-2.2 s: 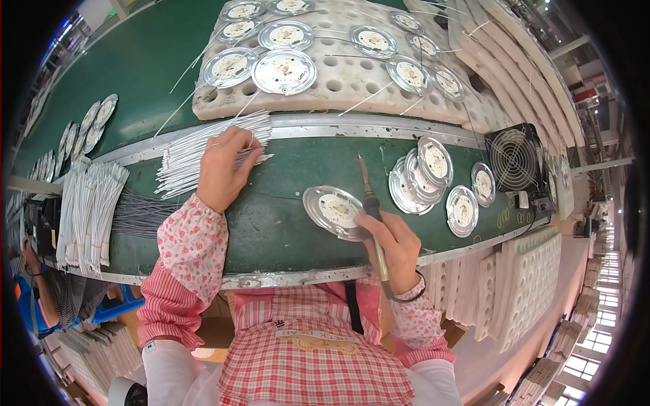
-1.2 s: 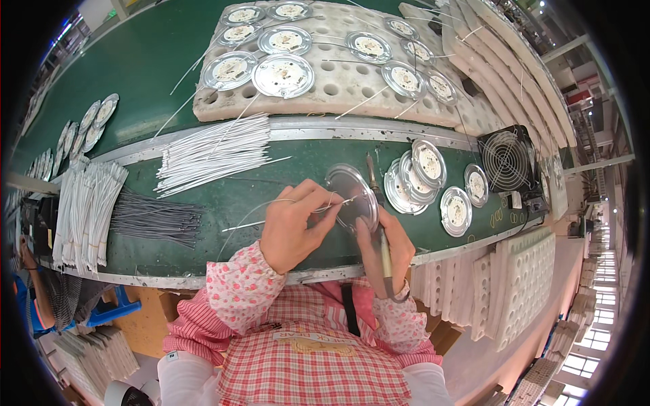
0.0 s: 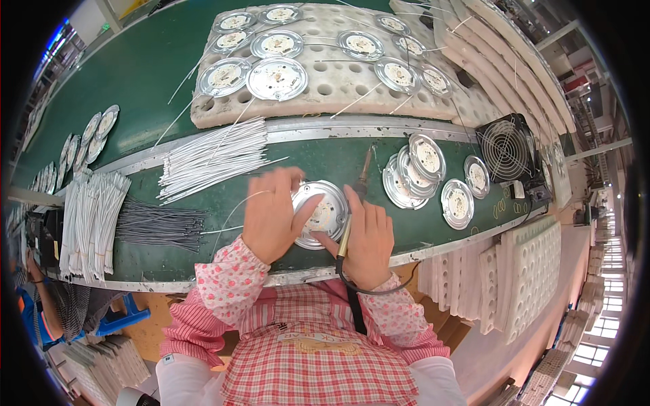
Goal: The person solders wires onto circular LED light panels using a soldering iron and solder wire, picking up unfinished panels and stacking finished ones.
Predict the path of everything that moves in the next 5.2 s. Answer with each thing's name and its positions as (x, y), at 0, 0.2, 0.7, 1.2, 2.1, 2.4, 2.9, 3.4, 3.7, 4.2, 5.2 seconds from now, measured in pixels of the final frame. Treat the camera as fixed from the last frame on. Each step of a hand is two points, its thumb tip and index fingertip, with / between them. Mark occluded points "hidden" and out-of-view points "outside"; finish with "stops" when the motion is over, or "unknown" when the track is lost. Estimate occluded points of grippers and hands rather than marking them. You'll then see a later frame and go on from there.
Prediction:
soldering iron: (354, 206) (366, 239) (365, 253) (369, 250) (334, 237) (355, 210) (359, 261) (354, 258) (350, 261) (353, 257) (451, 182)
round LED panel: (319, 214) (312, 215) (312, 215) (312, 215) (312, 215) (312, 215) (312, 215) (312, 215) (312, 215) (295, 216) (336, 76)
white lead wire: (229, 229) (227, 230) (227, 230) (227, 230) (227, 230) (227, 230) (226, 221) (222, 224) (218, 224) (216, 226) (337, 108)
thin solder wire: (236, 208) (236, 214) (244, 219) (237, 241) (240, 248) (221, 251) (209, 242) (210, 244) (209, 242) (212, 227) (182, 136)
left hand: (311, 198)/(300, 178) (300, 213)/(294, 206) (306, 224)/(306, 217) (293, 236)/(310, 212) (307, 271)/(299, 258) (300, 244)/(292, 243) (287, 242)/(283, 239) (291, 238)/(288, 235) (286, 229)/(281, 226) (293, 221)/(290, 218) (311, 65)/(304, 50)
right hand: (320, 233)/(348, 189) (342, 241)/(355, 214) (358, 253)/(350, 242) (365, 245)/(353, 236) (327, 270)/(325, 260) (340, 232)/(341, 213) (347, 257)/(346, 244) (345, 250)/(341, 240) (343, 255)/(339, 245) (335, 261)/(341, 243) (414, 192)/(456, 167)

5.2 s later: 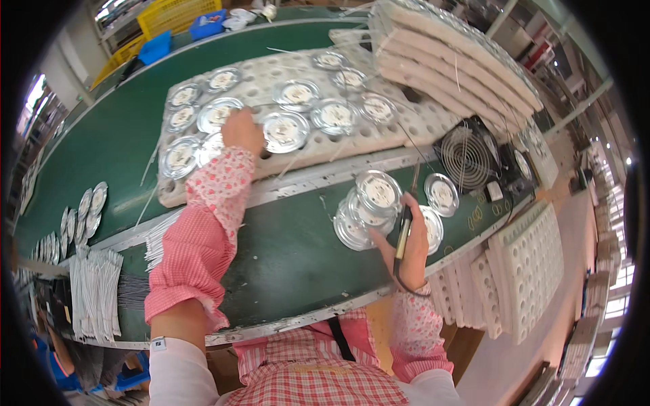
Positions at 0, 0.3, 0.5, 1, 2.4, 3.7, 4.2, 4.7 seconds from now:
soldering iron: (407, 213) (395, 195) (398, 201) (298, 242) (302, 253) (326, 293) (333, 294) (293, 262)
round LED panel: (379, 192) (378, 189) (376, 200) (286, 264) (281, 274) stops
thin solder wire: (155, 221) (143, 194) (123, 284) (144, 295) (196, 286) (202, 293) (209, 309) (205, 302)
black lead wire: hidden hidden hidden (196, 262) (253, 280) (201, 283) (205, 282) (226, 279)
left hand: (261, 126)/(252, 113) (214, 154)/(207, 163) (161, 247)/(161, 258) (194, 278)/(192, 275) (268, 278)/(271, 269) (274, 283)/(266, 287) (261, 289)/(274, 271) (268, 288)/(273, 273)
right hand: (372, 231)/(409, 197) (366, 205)/(403, 168) (364, 217)/(400, 177) (291, 292)/(289, 235) (273, 314)/(291, 242) (318, 289)/(307, 284) (323, 287)/(313, 283) (285, 300)/(285, 255)

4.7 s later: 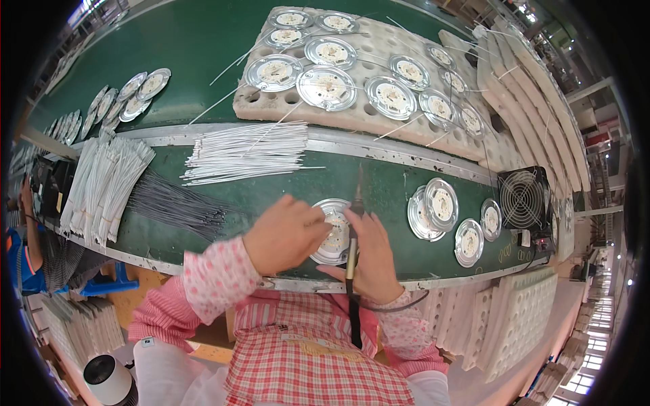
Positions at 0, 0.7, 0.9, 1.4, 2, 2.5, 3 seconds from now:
soldering iron: (354, 225) (397, 235) (394, 233) (385, 230) (375, 219) (384, 272) (385, 268)
round LED panel: (331, 231) (363, 224) (361, 224) (351, 230) (339, 225) (339, 231) (339, 231)
thin solder wire: (239, 236) (243, 221) (248, 230) (249, 220) (263, 209) (252, 225) (253, 227)
black lead wire: (275, 218) (330, 225) (345, 221) (318, 192) hidden hidden hidden
white lead wire: hidden (255, 244) (262, 249) (316, 230) (274, 228) (242, 227) (245, 228)
left hand: (313, 242)/(325, 229) (341, 234)/(344, 226) (347, 237)/(354, 229) (332, 234)/(338, 224) (341, 222)/(327, 214) (323, 236)/(317, 232) (328, 237)/(323, 232)
right hand: (328, 260)/(351, 214) (373, 242)/(385, 226) (371, 241)/(384, 224) (337, 266)/(369, 218) (323, 252)/(368, 202) (377, 267)/(374, 252) (376, 265)/(368, 254)

